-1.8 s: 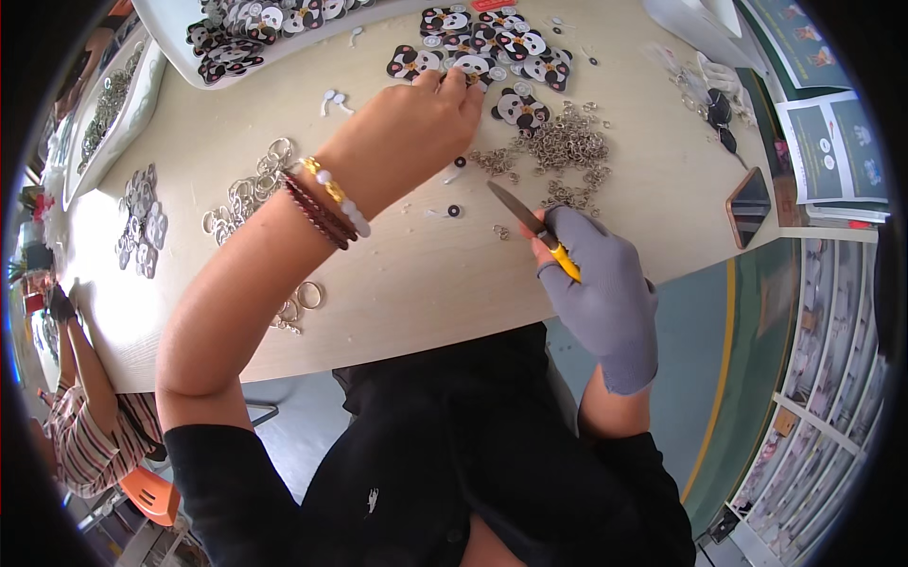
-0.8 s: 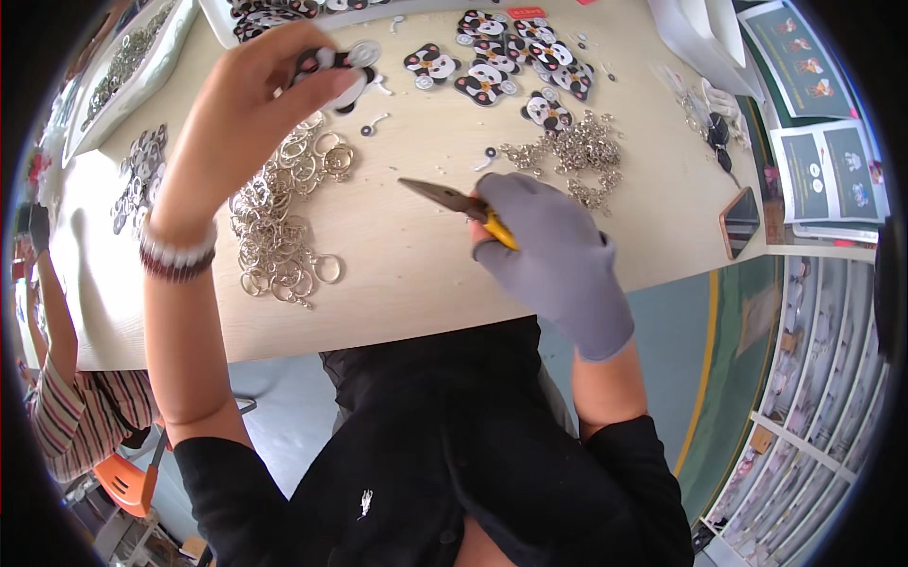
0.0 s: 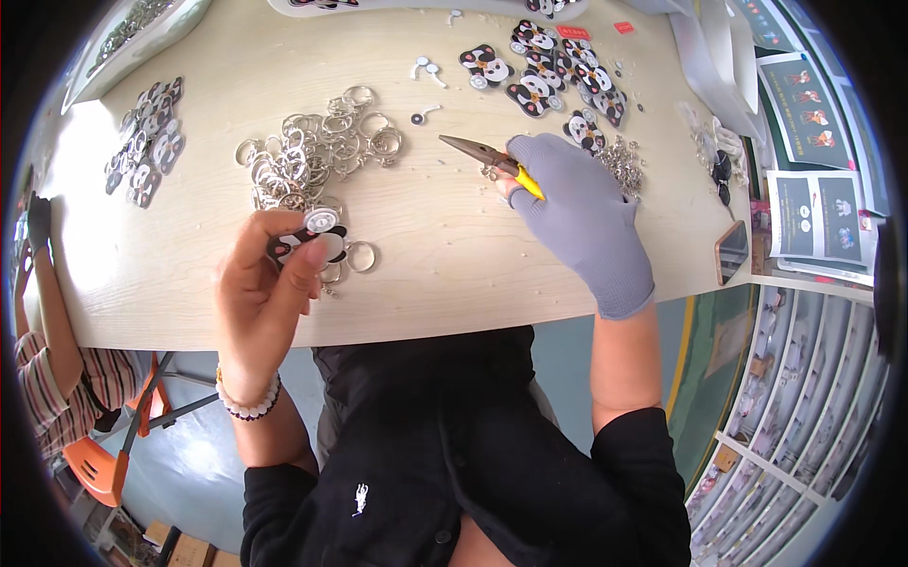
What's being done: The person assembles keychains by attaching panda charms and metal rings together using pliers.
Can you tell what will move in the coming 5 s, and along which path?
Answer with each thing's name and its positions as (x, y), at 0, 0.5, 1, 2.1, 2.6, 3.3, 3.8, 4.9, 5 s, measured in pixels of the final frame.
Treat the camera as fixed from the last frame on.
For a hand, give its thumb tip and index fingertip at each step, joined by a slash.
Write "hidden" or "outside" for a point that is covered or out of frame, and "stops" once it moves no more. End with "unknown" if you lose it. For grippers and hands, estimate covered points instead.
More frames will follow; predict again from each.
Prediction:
yellow-handled pliers: (502, 163) (504, 204) (467, 262) (534, 191) (545, 199) (572, 205) (572, 218) (473, 292) (469, 295)
panda charm: (312, 242) (385, 254) (394, 304) (388, 271) (414, 274) (411, 274) (415, 287) (400, 325) (400, 327)
metal key ring with chain: hidden hidden hidden (465, 240) (470, 252) (496, 253) (495, 273) hidden hidden
left hand: (316, 247)/(304, 213) (383, 260)/(380, 234) (404, 319)/(412, 299) (398, 278)/(402, 261) (420, 286)/(421, 267) (420, 283)/(422, 267) (435, 293)/(439, 288) (396, 291)/(400, 269) (395, 289)/(399, 267)
right hand: (505, 182)/(515, 155) (481, 229)/(491, 212) (456, 307)/(466, 295) (485, 240)/(486, 234) (493, 258)/(495, 249) (522, 252)/(518, 249) (517, 269)/(512, 268) (496, 317)/(464, 229) (492, 325)/(455, 236)

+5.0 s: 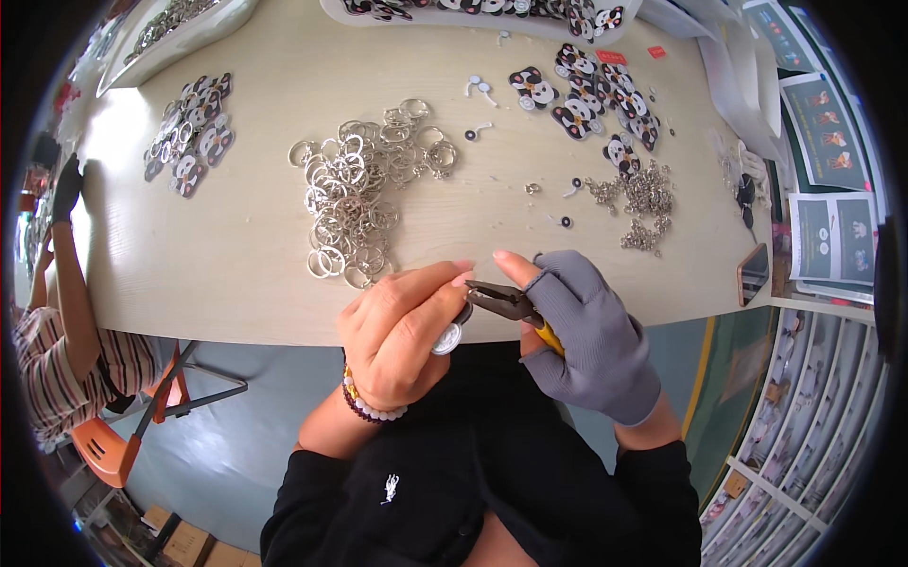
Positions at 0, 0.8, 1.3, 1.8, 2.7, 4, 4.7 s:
yellow-handled pliers: (516, 305) (593, 202) (527, 177) (586, 218) (549, 268) (478, 153) (538, 151)
panda charm: (450, 332) (217, 140) hidden hidden hidden hidden hidden
panda charm: (532, 88) (532, 88) (532, 88) (536, 87) (463, 125) (397, 289) (439, 264)
left hand: (448, 296)/(458, 275) (196, 162)/(195, 114) (229, 83)/(227, 54) (509, 92)/(531, 64) (452, 129)/(452, 97) (409, 287)/(411, 270) (445, 273)/(454, 247)
right hand: (535, 335)/(508, 248) (591, 219)/(602, 205) (539, 200)/(542, 176) (593, 239)/(595, 216) (594, 268)/(583, 255) (464, 185)/(476, 167) (506, 204)/(504, 197)

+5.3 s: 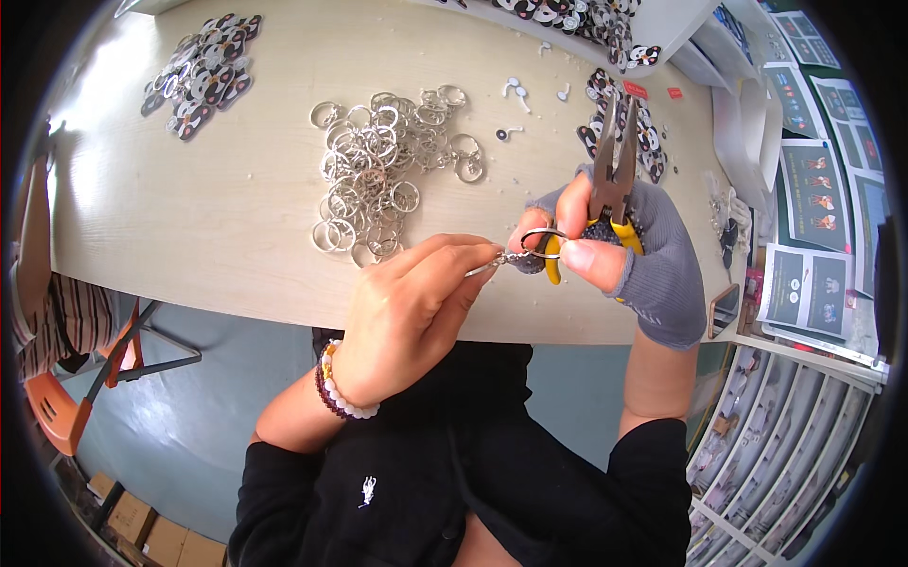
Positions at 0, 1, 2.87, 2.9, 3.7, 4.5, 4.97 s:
yellow-handled pliers: (610, 193) (525, 258) (594, 256) (585, 248) (608, 233) (630, 259) (502, 184)
panda charm: (480, 268) (467, 281) (206, 85) (206, 85) hidden hidden hidden
panda charm: (593, 139) (593, 139) (593, 139) (593, 139) (589, 133) (553, 269) (421, 235)
left hand: (479, 277)/(490, 253) (443, 283)/(475, 244) (177, 105)/(172, 52) (175, 101)/(174, 50) (583, 153)/(564, 107) (541, 284)/(548, 274) (417, 257)/(425, 236)
right hand: (567, 252)/(559, 227) (504, 273)/(516, 239) (593, 268)/(605, 255) (585, 265)/(598, 249) (608, 251)/(623, 235) (593, 277)/(605, 264) (472, 197)/(494, 184)

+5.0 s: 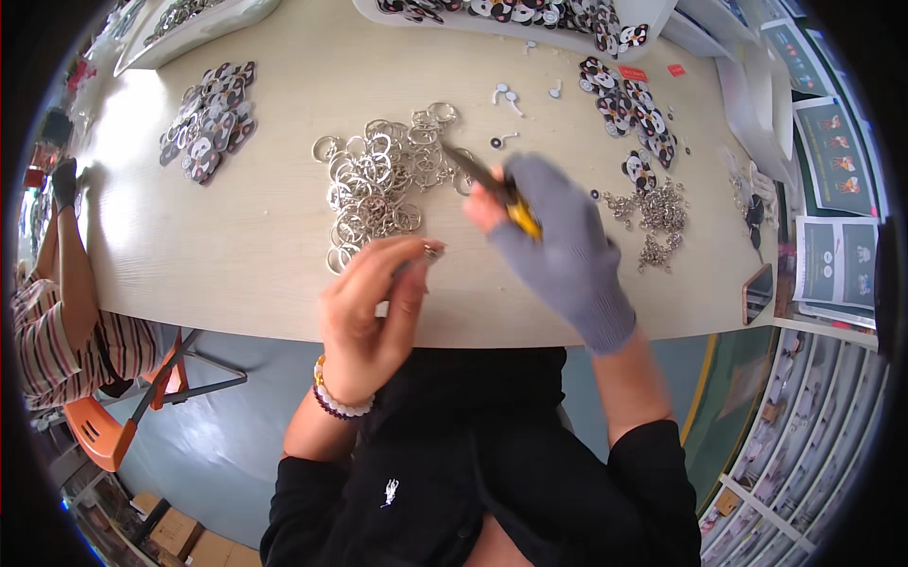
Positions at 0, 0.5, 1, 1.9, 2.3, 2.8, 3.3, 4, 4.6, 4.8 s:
yellow-handled pliers: (499, 191) (538, 182) (615, 201) (548, 290) (542, 297) (635, 256) (509, 215) (597, 264) (687, 233) (673, 227)
panda charm: (426, 249) (418, 264) (486, 273) (477, 303) (487, 303) (326, 199) hidden hidden hidden hidden
panda charm: hidden hidden hidden hidden hidden hidden hidden hidden (577, 137) (593, 227)
metal key ring with chain: hidden (496, 207) (545, 243) hidden hidden hidden hidden hidden hidden hidden
left hand: (425, 271)/(430, 250) (431, 266)/(436, 248) (489, 280)/(493, 262) (464, 282)/(485, 252) (484, 291)/(496, 271) (300, 224)/(308, 170) (435, 86)/(443, 35) (652, 140)/(673, 105) (570, 136)/(575, 130) (596, 219)/(594, 219)
right hand: (471, 208)/(492, 192) (506, 209)/(512, 207) (559, 245)/(557, 240) (568, 314)/(555, 235) (561, 328)/(553, 272) (623, 264)/(633, 251) (552, 244)/(547, 228) (596, 291)/(618, 273) (661, 238)/(667, 231) (642, 240)/(657, 226)

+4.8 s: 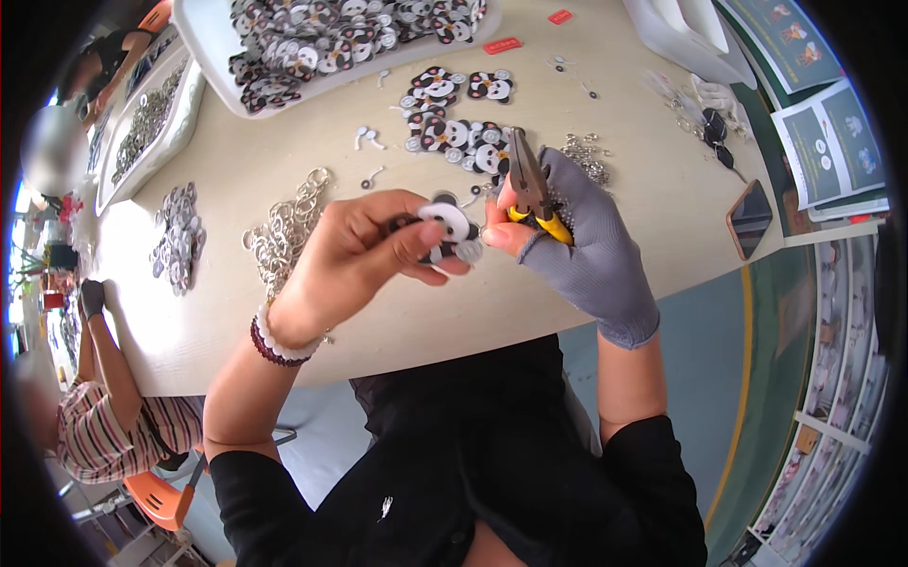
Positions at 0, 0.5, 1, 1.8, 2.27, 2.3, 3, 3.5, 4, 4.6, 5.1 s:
yellow-handled pliers: (532, 196) (469, 258) (381, 267) (403, 210) (401, 221) (403, 223) (382, 298) (421, 302) (413, 315) (413, 308) (565, 257)
panda charm: (444, 232) (404, 296) (338, 291) (352, 299) (365, 308) (365, 309) (359, 322) (341, 340) (347, 337) (354, 328) (243, 285)
metal key ring with chain: (363, 257) (363, 257) (363, 257) (383, 263) (382, 280) (383, 280) hidden hidden hidden hidden hidden
left hand: (435, 226)/(451, 223) (393, 302)/(409, 294) (336, 305)/(332, 287) (355, 304)/(352, 291) (370, 311)/(365, 298) (370, 313)/(365, 299) (361, 329)/(348, 299) (338, 326)/(324, 301) (354, 325)/(340, 311) (354, 318)/(342, 297) (224, 297)/(216, 270)
right hand: (495, 227)/(510, 203) (439, 295)/(445, 262) (353, 294)/(367, 273) (394, 272)/(390, 257) (391, 286)/(392, 275) (391, 286)/(391, 275) (366, 316)/(364, 290) (453, 331)/(390, 259) (447, 338)/(405, 290) (431, 324)/(410, 276) (553, 272)/(559, 243)

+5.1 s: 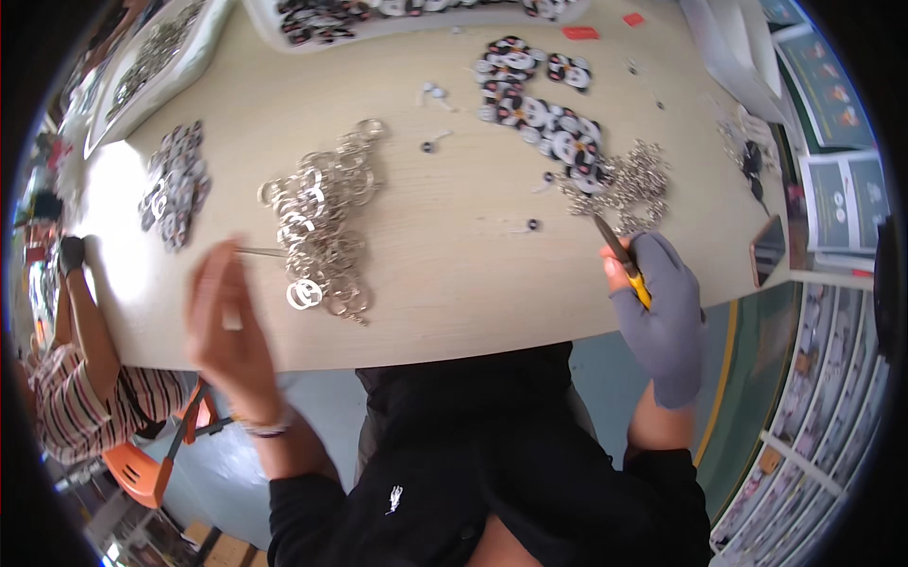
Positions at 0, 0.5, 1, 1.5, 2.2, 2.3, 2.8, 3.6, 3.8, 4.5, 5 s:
yellow-handled pliers: (624, 261) (553, 178) (582, 225) (514, 237) (580, 238) (576, 228) (545, 255) (374, 205) (434, 193) (485, 180) (492, 193)
panda charm: (522, 112) (522, 112) (545, 131) (533, 128) (432, 157) (428, 172) (431, 329) (280, 322) (313, 309) (393, 297) (393, 303)
metal key ring with chain: hidden hidden hidden hidden hidden hidden hidden (357, 195) (414, 246) (428, 255) (436, 262)
left hand: (229, 266)/(223, 233) (363, 116)/(387, 58) (534, 137)/(553, 114) (533, 127)/(529, 98) (386, 172)/(410, 155) (402, 215)/(420, 195) (439, 329)/(432, 306) (294, 310)/(298, 295) (334, 298)/(333, 280) (415, 291)/(408, 280) (409, 300)/(403, 282)
right hand: (610, 274)/(620, 246) (567, 210)/(577, 179) (597, 247)/(598, 218) (564, 240)/(552, 222) (514, 271)/(528, 260) (497, 268)/(513, 255) (489, 307)/(499, 292) (384, 218)/(380, 190) (423, 223)/(429, 205) (444, 253)/(457, 231) (451, 262)/(448, 251)

